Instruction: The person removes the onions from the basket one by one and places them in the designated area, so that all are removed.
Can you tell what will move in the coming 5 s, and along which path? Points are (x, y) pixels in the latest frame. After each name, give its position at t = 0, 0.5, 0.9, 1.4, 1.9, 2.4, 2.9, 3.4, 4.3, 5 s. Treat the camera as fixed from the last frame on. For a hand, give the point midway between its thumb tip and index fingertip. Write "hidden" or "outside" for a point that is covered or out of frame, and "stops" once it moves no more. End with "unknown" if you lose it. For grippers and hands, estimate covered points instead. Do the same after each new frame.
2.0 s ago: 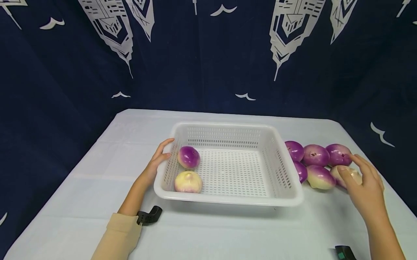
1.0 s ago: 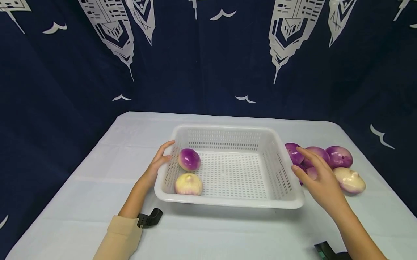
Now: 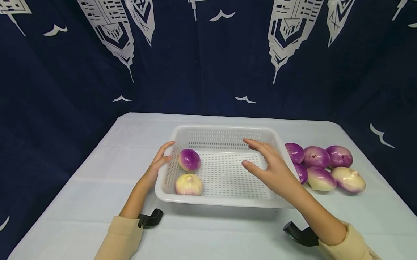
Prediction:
right hand: (247, 151) (220, 154) (209, 160) (199, 166) (194, 165) (187, 175) (185, 183) (184, 182) stops

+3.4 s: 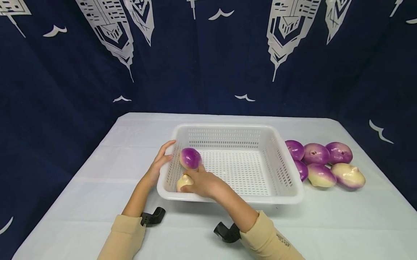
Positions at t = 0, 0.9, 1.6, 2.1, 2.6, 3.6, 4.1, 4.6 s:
pale yellow onion: (189, 185) (187, 183) (186, 181) (187, 177) (197, 167) (234, 157) (252, 156) (272, 162)
right hand: (186, 181) (183, 180) (184, 179) (186, 174) (200, 162) (242, 152) (262, 152) (284, 157)

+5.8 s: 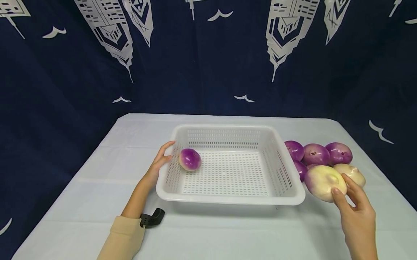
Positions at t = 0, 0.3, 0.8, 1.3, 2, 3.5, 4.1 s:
pale yellow onion: (325, 183) (320, 190) (312, 198) (312, 200) (315, 203) stops
right hand: (343, 184) (336, 187) (323, 191) (323, 192) (342, 187) (300, 150) (271, 137)

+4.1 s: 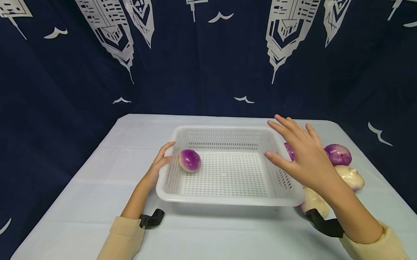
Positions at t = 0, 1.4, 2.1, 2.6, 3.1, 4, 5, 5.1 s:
right hand: (271, 138) (224, 134) (201, 143) (195, 151) (192, 159) (189, 162) (191, 159) (192, 159)

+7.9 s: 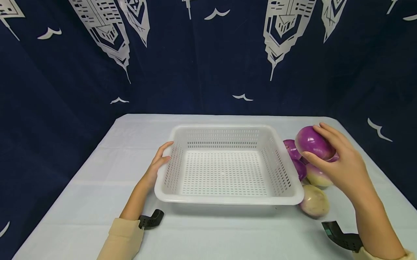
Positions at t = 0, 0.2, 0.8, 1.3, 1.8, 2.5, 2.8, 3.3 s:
purple onion: (315, 144) (323, 151) (342, 174) (345, 188) (345, 194) (344, 196) (347, 205) (347, 205)
right hand: (315, 139) (322, 145) (342, 166) (347, 178) (346, 184) (346, 183) (349, 180) (348, 175)

